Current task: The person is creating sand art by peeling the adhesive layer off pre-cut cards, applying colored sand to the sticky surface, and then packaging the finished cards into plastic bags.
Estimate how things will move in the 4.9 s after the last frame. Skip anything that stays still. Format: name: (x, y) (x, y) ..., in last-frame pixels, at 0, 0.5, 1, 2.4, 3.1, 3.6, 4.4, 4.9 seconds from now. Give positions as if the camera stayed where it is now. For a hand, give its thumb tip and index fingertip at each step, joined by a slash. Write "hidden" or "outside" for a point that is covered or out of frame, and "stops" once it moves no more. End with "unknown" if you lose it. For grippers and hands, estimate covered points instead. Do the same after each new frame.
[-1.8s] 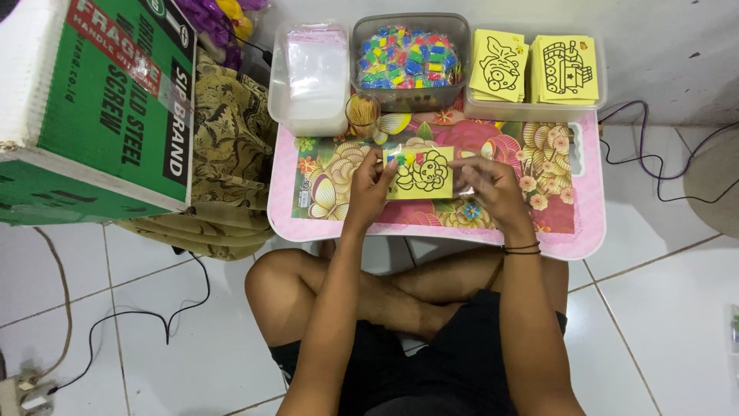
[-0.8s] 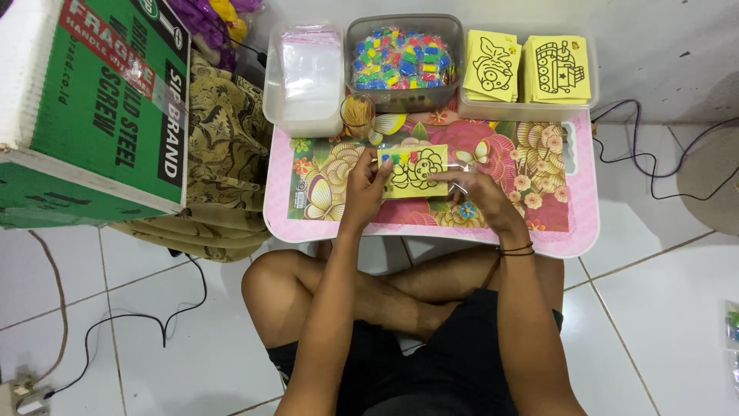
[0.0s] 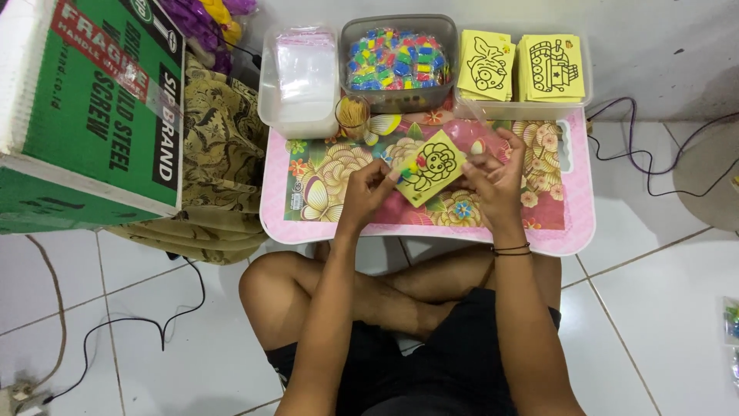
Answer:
bagged yellow flower card with colored sand: (430, 168) (427, 195) (425, 203) (436, 196) (429, 186) (422, 183) (428, 178) (488, 167)
left hand: (398, 174)/(392, 184) (400, 171)/(390, 141) (400, 172)/(400, 165) (410, 178)/(407, 164) (400, 170)/(402, 167) (400, 170)/(399, 178) (399, 169)/(395, 186) (395, 168)/(390, 188)
right hand: (465, 164)/(499, 130) (457, 170)/(490, 130) (446, 176)/(450, 158) (459, 163)/(466, 144) (452, 174)/(463, 144) (446, 183)/(456, 148) (452, 173)/(454, 161) (514, 168)/(518, 163)

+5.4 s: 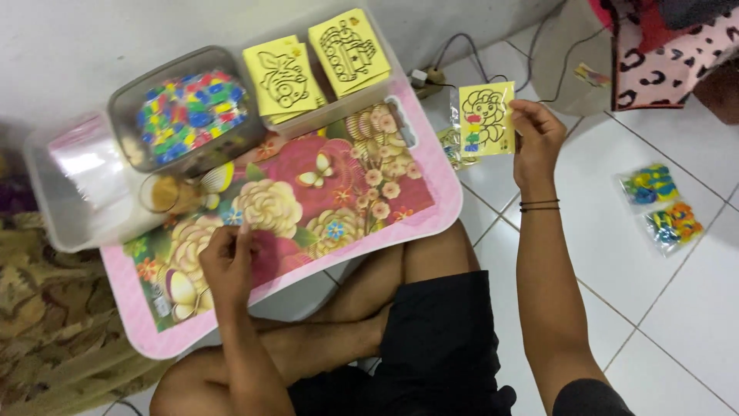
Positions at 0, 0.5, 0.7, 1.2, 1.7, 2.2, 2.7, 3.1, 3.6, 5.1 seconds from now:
bagged yellow flower card with colored sand: (486, 119) (488, 142) (488, 138) (489, 128) (490, 129) (487, 127) (488, 125) (489, 125) (492, 124) (486, 139)
left hand: (249, 227)/(259, 248) (248, 223)/(260, 242) (245, 224)/(253, 239) (242, 224)/(250, 236) (243, 225)/(251, 237) (241, 223)/(251, 239) (242, 223)/(252, 236) (244, 223)/(252, 235) (243, 221)/(252, 235) (240, 241)/(245, 247)
right hand: (512, 117)/(512, 105) (508, 141)/(500, 125) (513, 142)/(502, 128) (492, 139)/(492, 124) (459, 154)/(460, 133) (457, 151)/(458, 130) (457, 154)/(458, 134) (455, 153)/(458, 135) (460, 152)/(462, 131) (105, 213)/(71, 203)

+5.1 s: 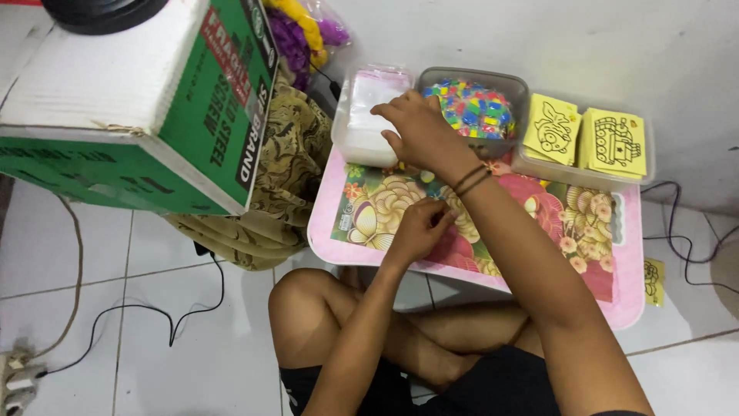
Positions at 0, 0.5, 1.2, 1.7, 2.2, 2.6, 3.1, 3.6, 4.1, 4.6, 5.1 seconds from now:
clear plastic bag: (376, 106) (373, 105) (445, 111) (485, 209) (482, 224) (469, 230) (481, 245) (481, 243) (481, 238) (480, 232) (478, 227)
left hand: (454, 216)/(447, 223) (456, 216)/(453, 218) (458, 211)/(455, 218) (440, 206)/(431, 235) (454, 204)/(460, 212) (457, 224)/(454, 237) (477, 226)/(471, 234) (480, 225)/(472, 231) (478, 224)/(475, 224) stops
right hand: (388, 134)/(376, 114) (383, 124)/(379, 133) (447, 102)/(443, 92) (528, 216)/(534, 212) (530, 218)/(520, 211) (483, 216)/(479, 217) (508, 226)/(506, 223) (507, 227)/(510, 224) (507, 221)/(508, 216) (520, 206)/(513, 204) (578, 161)/(577, 147)

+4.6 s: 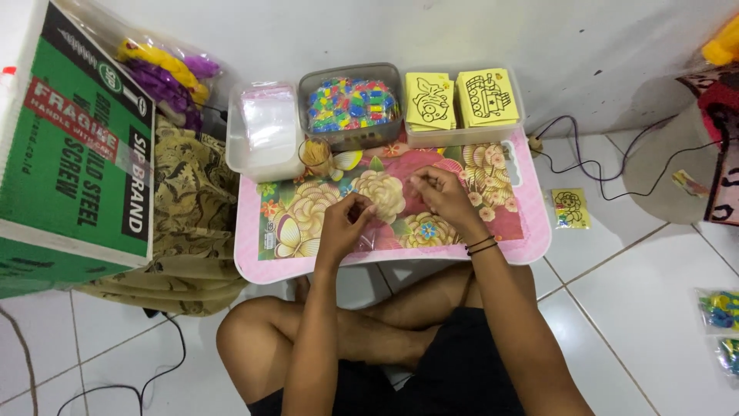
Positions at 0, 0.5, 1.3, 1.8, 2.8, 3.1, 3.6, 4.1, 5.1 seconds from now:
clear plastic bag: (385, 215) (379, 210) (377, 212) (380, 211) (382, 231) (383, 231) (383, 232) (378, 232) (369, 195)
yellow fish picture card: (430, 99) (430, 100) (438, 119) (440, 153) (421, 173) (420, 174) (420, 177) (412, 194) (424, 178)
left hand: (376, 209)/(372, 211) (376, 211)/(373, 211) (375, 209)/(371, 209) (377, 204)/(372, 205) (380, 207)/(380, 209) (380, 208)/(380, 211) (379, 207)/(381, 210) (379, 212)/(382, 202) (329, 185)/(362, 182)
right hand: (414, 180)/(409, 180) (446, 125)/(440, 113) (467, 123)/(451, 105) (461, 157)/(470, 142) (445, 162)/(446, 141) (444, 164)/(446, 139) (435, 174)/(438, 144) (422, 188)/(421, 175) (439, 182)/(446, 172)

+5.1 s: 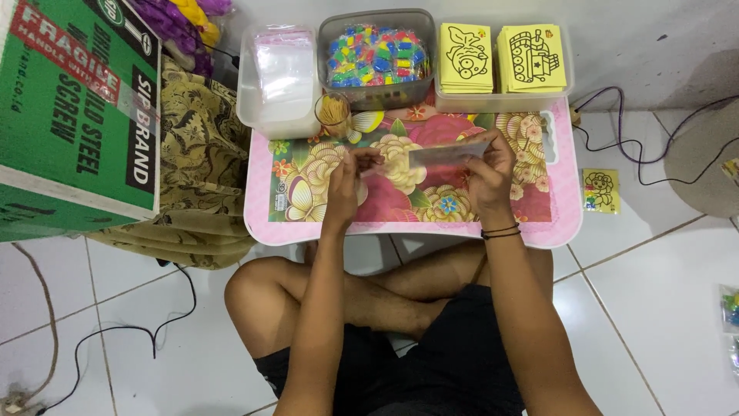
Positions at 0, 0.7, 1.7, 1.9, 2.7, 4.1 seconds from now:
clear plastic bag: (387, 168) (373, 147) (407, 154) (407, 155) stops
yellow fish picture card: (447, 154) (432, 149) (415, 149) (407, 153) (393, 157) (395, 161)
left hand: (344, 153)/(380, 153) (340, 159)/(362, 135) (385, 172)/(382, 162) (387, 173)/(383, 162) (389, 172)/(373, 144) (378, 165)/(380, 157)
right hand: (464, 159)/(473, 148) (454, 161)/(446, 148) (454, 146)/(458, 140) (453, 147)/(455, 141) (434, 159)/(451, 138) (446, 154)/(462, 125)

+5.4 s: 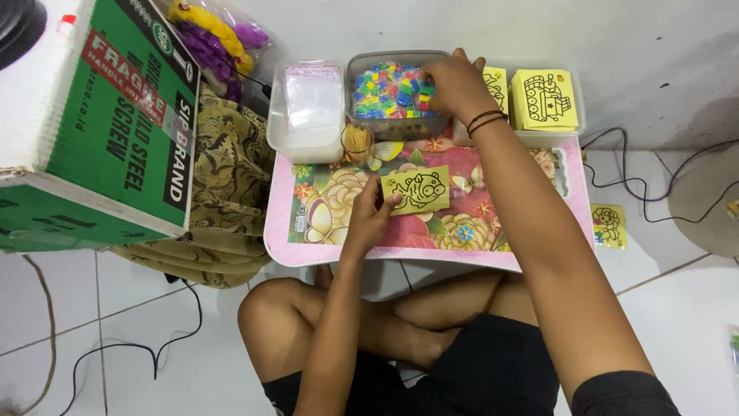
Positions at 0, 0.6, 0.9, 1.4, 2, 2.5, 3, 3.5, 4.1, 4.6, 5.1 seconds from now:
clear plastic bag: (425, 188) (425, 190) (427, 188) (427, 187) (430, 191) (433, 194) (434, 206) (427, 214) (436, 216) stops
yellow fish picture card: (416, 191) (416, 191) (417, 189) (416, 189) (420, 193) (421, 195) (423, 206) (417, 212) (426, 215) stops
strip of colored sand packets: (425, 88) (444, 93) (503, 137) (489, 176) (464, 180) (453, 181) (440, 200) (428, 206) (419, 203) stops
left hand: (400, 197)/(396, 185) (402, 197)/(397, 186) (399, 195)/(397, 178) (398, 193)/(394, 177) (403, 198)/(402, 181) (405, 203)/(404, 188) (411, 208)/(406, 197) (412, 205)/(405, 192) (412, 208)/(410, 204) stops
right hand: (438, 102)/(428, 86) (437, 102)/(441, 94) (489, 135)/(516, 122) (481, 179)/(480, 173) (448, 188)/(464, 169) (442, 188)/(466, 159) (430, 207)/(441, 193) (432, 219)/(438, 204) (436, 208)/(439, 200) (436, 205)/(444, 198) (437, 206)/(447, 201)

